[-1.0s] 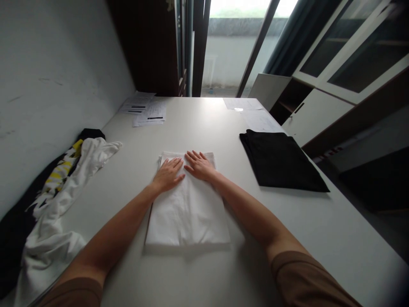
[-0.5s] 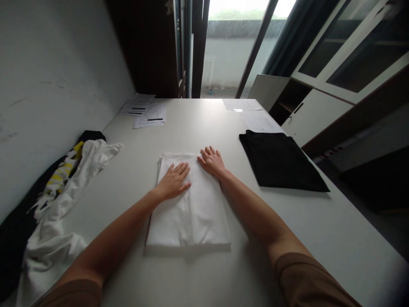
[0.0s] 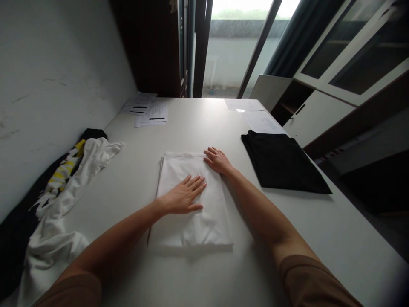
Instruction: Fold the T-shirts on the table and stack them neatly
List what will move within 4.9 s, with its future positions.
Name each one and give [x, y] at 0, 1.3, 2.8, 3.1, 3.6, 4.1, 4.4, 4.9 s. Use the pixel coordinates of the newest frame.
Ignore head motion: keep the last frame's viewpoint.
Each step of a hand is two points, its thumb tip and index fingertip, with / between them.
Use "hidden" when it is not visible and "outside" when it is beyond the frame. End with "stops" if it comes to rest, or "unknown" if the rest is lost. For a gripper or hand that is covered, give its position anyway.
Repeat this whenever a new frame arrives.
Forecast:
left hand: [203, 208]/[208, 186] [178, 172]/[178, 159] [213, 237]/[227, 231] [214, 245]/[228, 238] [189, 224]/[193, 203] [162, 253]/[170, 225] [142, 245]/[163, 229] [151, 241]/[163, 230]
right hand: [204, 158]/[204, 151] [194, 164]/[194, 152] [205, 156]/[205, 151] [205, 155]/[205, 151] [200, 204]/[194, 190] [218, 264]/[205, 234] [224, 252]/[212, 243] [219, 245]/[205, 235]

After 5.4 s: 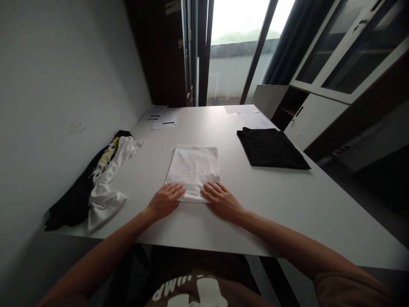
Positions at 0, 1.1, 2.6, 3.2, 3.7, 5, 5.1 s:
left hand: [176, 199]/[187, 190] [184, 212]/[196, 201] [193, 179]/[196, 170] [193, 170]/[196, 162] [194, 161]/[194, 153] [187, 159]/[183, 152] [188, 161]/[186, 153]
right hand: [209, 202]/[200, 192] [209, 215]/[197, 202] [203, 190]/[196, 182] [201, 183]/[195, 178] [196, 185]/[189, 179] [207, 152]/[210, 147] [209, 153]/[214, 147]

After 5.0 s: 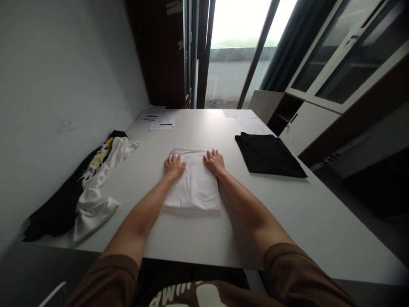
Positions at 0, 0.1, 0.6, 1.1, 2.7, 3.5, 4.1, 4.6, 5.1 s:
folded white T-shirt: [193, 178] [193, 178] [189, 179] [189, 179] [277, 145] [267, 153] stops
crumpled white T-shirt: [102, 179] [102, 179] [102, 179] [102, 179] [102, 179] [102, 179] [102, 179] [109, 169] [174, 159]
left hand: [185, 163]/[181, 156] [186, 166]/[183, 157] [171, 164]/[167, 161] [175, 162]/[169, 152] [256, 140]/[252, 128] [250, 187]/[254, 178] [176, 168]/[176, 160] [120, 167]/[118, 165] [191, 156]/[192, 153]
right hand: [205, 157]/[209, 152] [207, 157]/[212, 152] [209, 164]/[213, 162] [205, 166]/[202, 156] [305, 131]/[306, 129] [282, 167]/[286, 163] [291, 168]/[291, 167] [274, 164]/[278, 158] [222, 166]/[220, 163]

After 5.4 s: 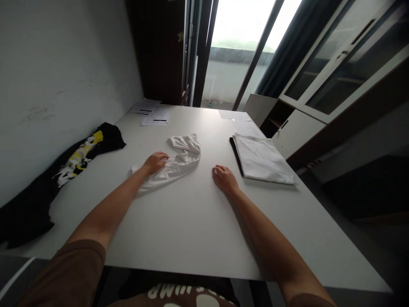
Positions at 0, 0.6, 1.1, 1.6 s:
crumpled white T-shirt: [175, 164] [178, 167] [196, 200] [195, 198]
left hand: [168, 162]/[171, 160] [177, 177]/[179, 171] [192, 179]/[195, 179] [177, 152]/[175, 148]
right hand: [216, 174]/[214, 170] [214, 177]/[211, 171] [211, 169]/[209, 164] [194, 153]/[196, 151]

